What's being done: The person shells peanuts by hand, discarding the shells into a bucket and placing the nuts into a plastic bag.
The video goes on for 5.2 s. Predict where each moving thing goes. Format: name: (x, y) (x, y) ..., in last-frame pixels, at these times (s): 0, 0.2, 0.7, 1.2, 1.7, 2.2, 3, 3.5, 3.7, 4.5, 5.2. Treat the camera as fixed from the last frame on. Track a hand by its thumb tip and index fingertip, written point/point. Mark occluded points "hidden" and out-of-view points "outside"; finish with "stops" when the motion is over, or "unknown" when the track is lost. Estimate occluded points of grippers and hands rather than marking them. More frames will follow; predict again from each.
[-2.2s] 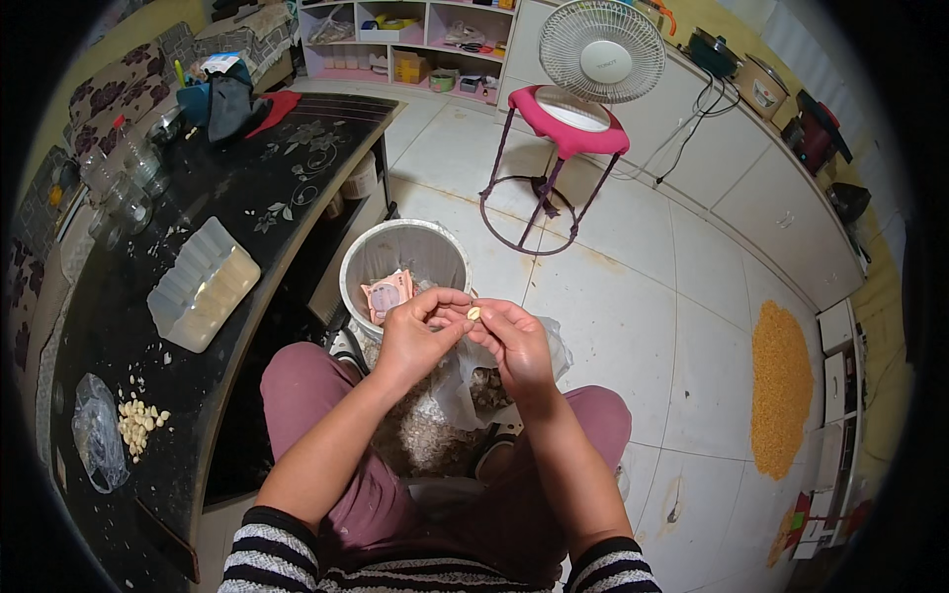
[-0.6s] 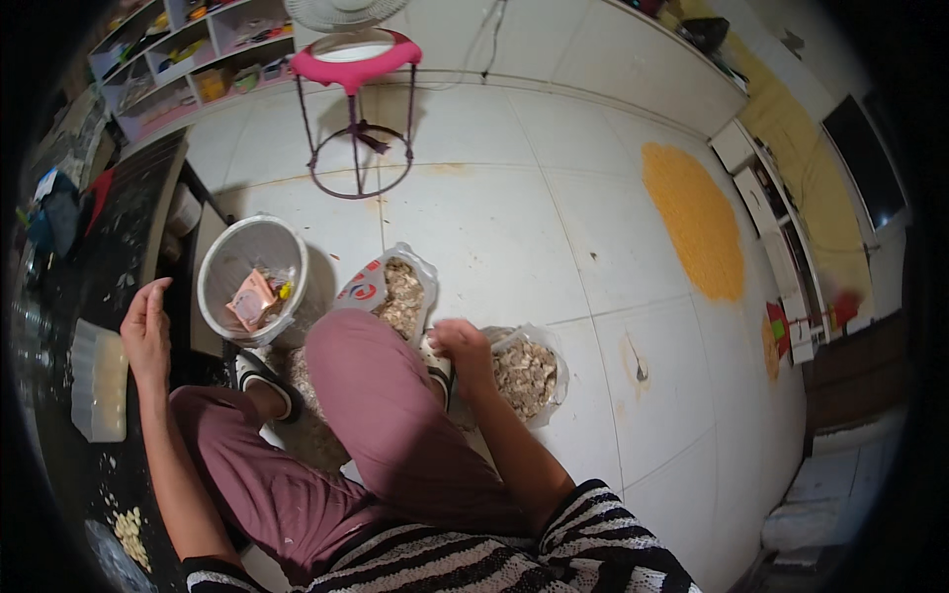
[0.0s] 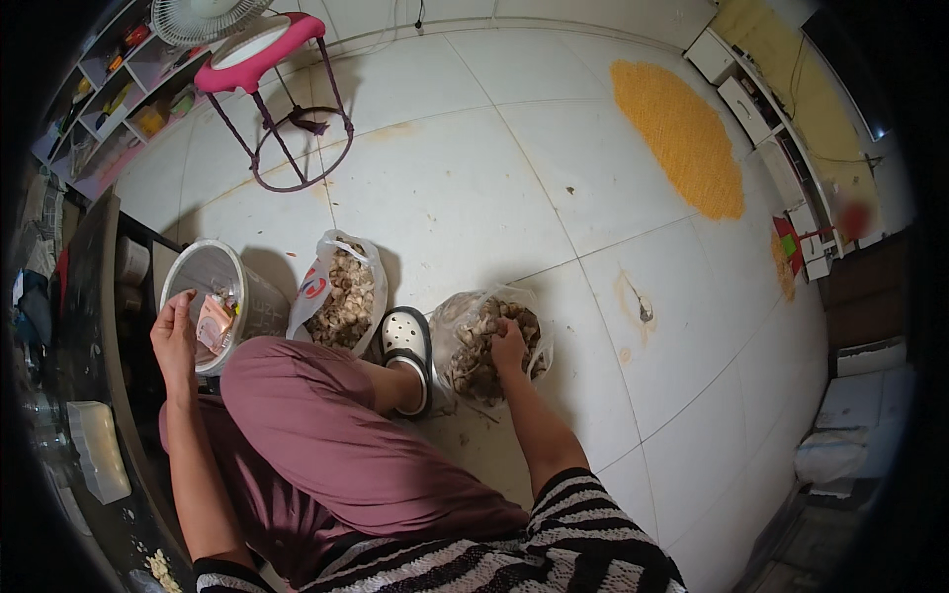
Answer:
garlic clove with papery skin: hidden hidden hidden hidden hidden (211, 342) (212, 326) (226, 327) (226, 325) (217, 327) (228, 314)
left hand: (181, 296)/(191, 295) (186, 298)/(200, 301) (205, 306)/(217, 309) (187, 324)/(199, 327) (204, 340)/(215, 342) (205, 347)/(204, 319) (208, 332)/(216, 319) (207, 319)/(230, 307) (210, 319)/(233, 311) (201, 322)/(226, 306) (231, 335)/(214, 306)
right hand: (495, 333)/(500, 319) (486, 326)/(487, 312) (485, 334)/(485, 323) (473, 332)/(479, 326) (470, 275)/(467, 295) (201, 319)/(233, 360) (213, 343)/(209, 320) (230, 338)/(232, 317) (229, 337)/(231, 318) (221, 335)/(221, 321) (235, 302)/(231, 305)

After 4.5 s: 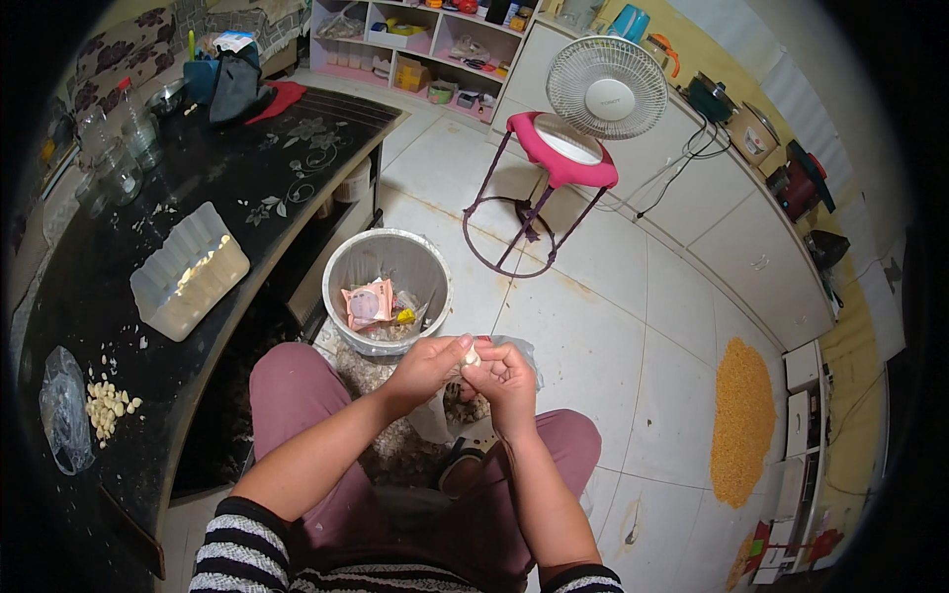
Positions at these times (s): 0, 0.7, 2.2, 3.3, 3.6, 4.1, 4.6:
garlic clove with papery skin: (472, 356) (484, 355) (482, 361) (483, 357) (486, 356) (492, 354) (498, 351)
left hand: (469, 343)/(491, 350) (479, 373)/(484, 342) (474, 369)/(482, 354) (476, 358)/(470, 359) (477, 347)/(473, 364) (478, 341)/(487, 352) (490, 345)/(483, 357)
right hand: (468, 364)/(476, 355) (497, 353)/(482, 347) (490, 362)/(487, 355) (483, 363)/(478, 353) (486, 356)/(478, 349) (493, 351)/(483, 348) (516, 346)/(492, 339)

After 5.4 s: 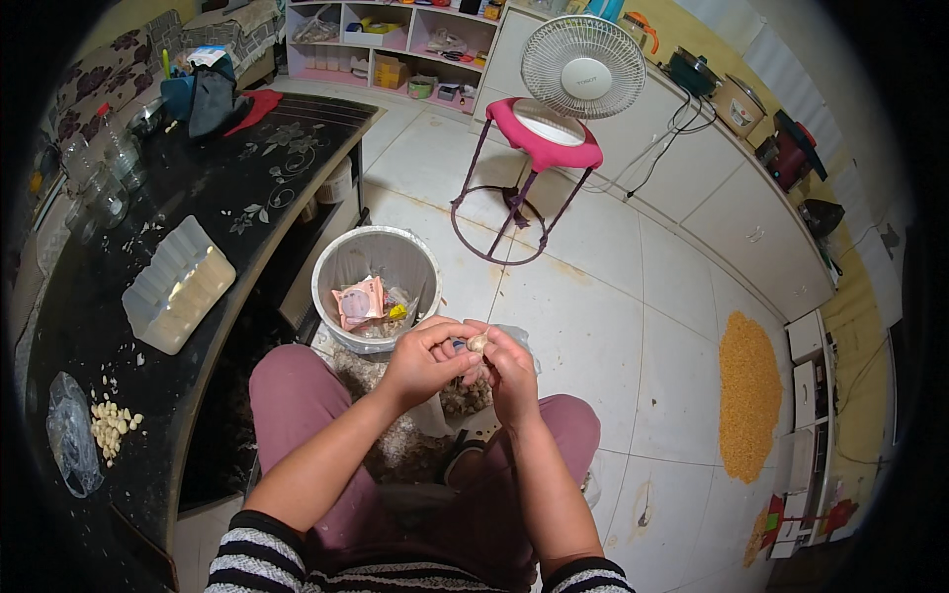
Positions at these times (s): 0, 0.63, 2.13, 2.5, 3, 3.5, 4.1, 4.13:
garlic clove with papery skin: (476, 342) (471, 347) (469, 344) (468, 348) (468, 360) hidden hidden hidden
left hand: (472, 357)/(477, 335) (464, 359)/(468, 337) (469, 364)/(475, 329) (472, 366)/(476, 333) (477, 374)/(472, 347) (446, 316)/(473, 315) (463, 313)/(495, 316) (464, 313)/(496, 315)
right hand: (491, 343)/(470, 325) (482, 345)/(461, 331) (483, 343)/(467, 328) (482, 342)/(459, 338) (476, 342)/(455, 338) (458, 330)/(459, 306) (474, 329)/(476, 302) (474, 329)/(477, 301)

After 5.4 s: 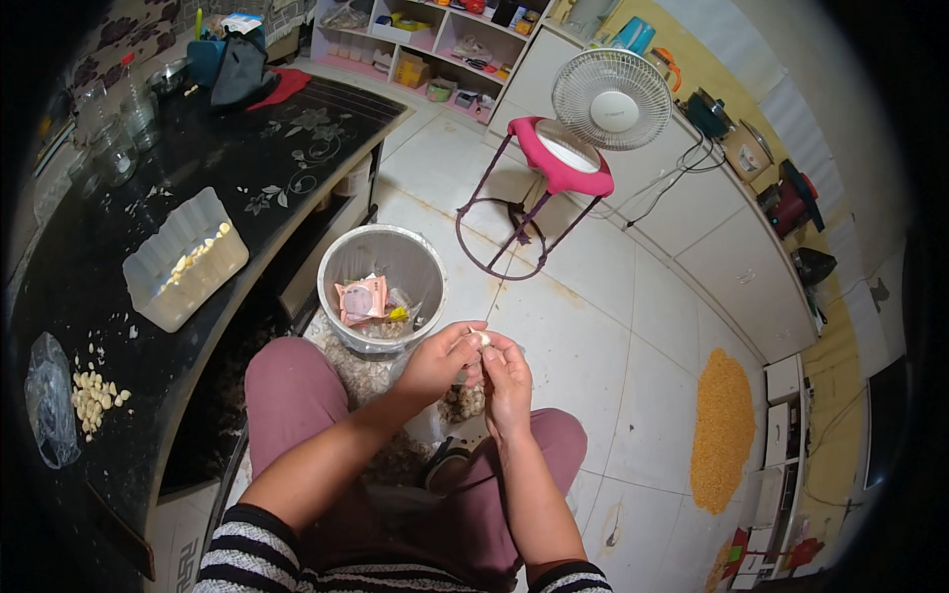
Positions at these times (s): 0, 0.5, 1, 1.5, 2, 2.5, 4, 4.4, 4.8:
garlic clove with papery skin: (480, 338) (482, 347) (473, 358) hidden hidden hidden (477, 358) (477, 364) (480, 369)
left hand: (476, 337)/(487, 329) (474, 339)/(484, 348) (469, 330)/(476, 360) (475, 335)/(484, 368) (476, 338)/(476, 386) (485, 343)/(484, 374) (471, 364)/(478, 358) (473, 373)/(475, 365) (471, 382)/(473, 368)
right hand: (490, 347)/(482, 336) (477, 356)/(487, 334) (467, 363)/(479, 343) (471, 360)/(487, 357) (476, 357)/(489, 371) (496, 348)/(488, 365) (473, 372)/(482, 354) (473, 378)/(482, 362) (473, 383)/(483, 368)

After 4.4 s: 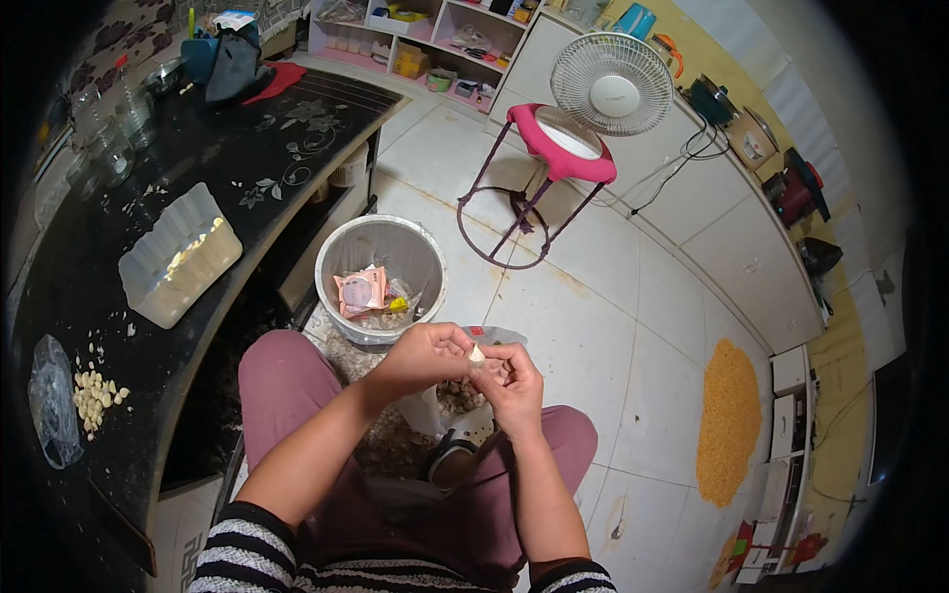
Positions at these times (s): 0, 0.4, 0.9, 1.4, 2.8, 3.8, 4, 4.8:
garlic clove with papery skin: (476, 354) (479, 359) (477, 372) (477, 375) (480, 368) (495, 352) (498, 353) (490, 352)
left hand: (471, 364)/(473, 356) (470, 374)/(472, 359) (468, 373)/(471, 370) (472, 383)/(470, 374) (480, 360)/(475, 359) (480, 349)/(478, 349) (487, 362)/(489, 345) (483, 337)/(481, 346)
right hand: (472, 369)/(481, 353) (473, 374)/(483, 359) (469, 384)/(483, 372) (470, 383)/(484, 374) (472, 376)/(482, 361) (494, 361)/(495, 350) (512, 351)/(504, 346) (500, 347)/(489, 341)

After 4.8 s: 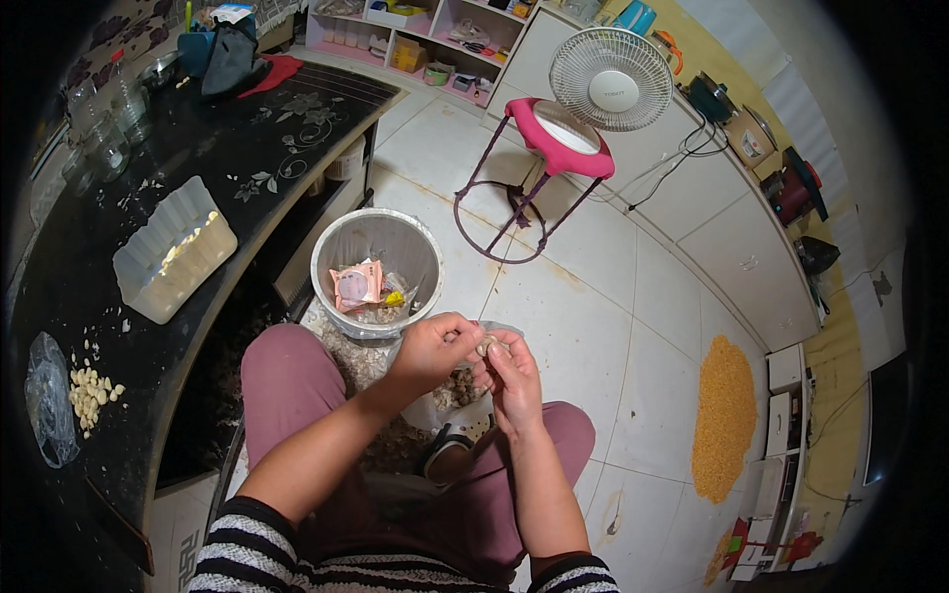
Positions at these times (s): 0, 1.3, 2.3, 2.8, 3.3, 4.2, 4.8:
left hand: (479, 332)/(477, 341) (477, 332)/(475, 342) (465, 323)/(459, 327) (468, 332)/(471, 332) (472, 328)/(474, 342) stops
right hand: (496, 342)/(486, 336) (491, 323)/(454, 322) (490, 325)/(473, 328) (466, 349)/(476, 329) (468, 346)/(475, 331) (479, 331)/(477, 329) (490, 326)/(478, 325)

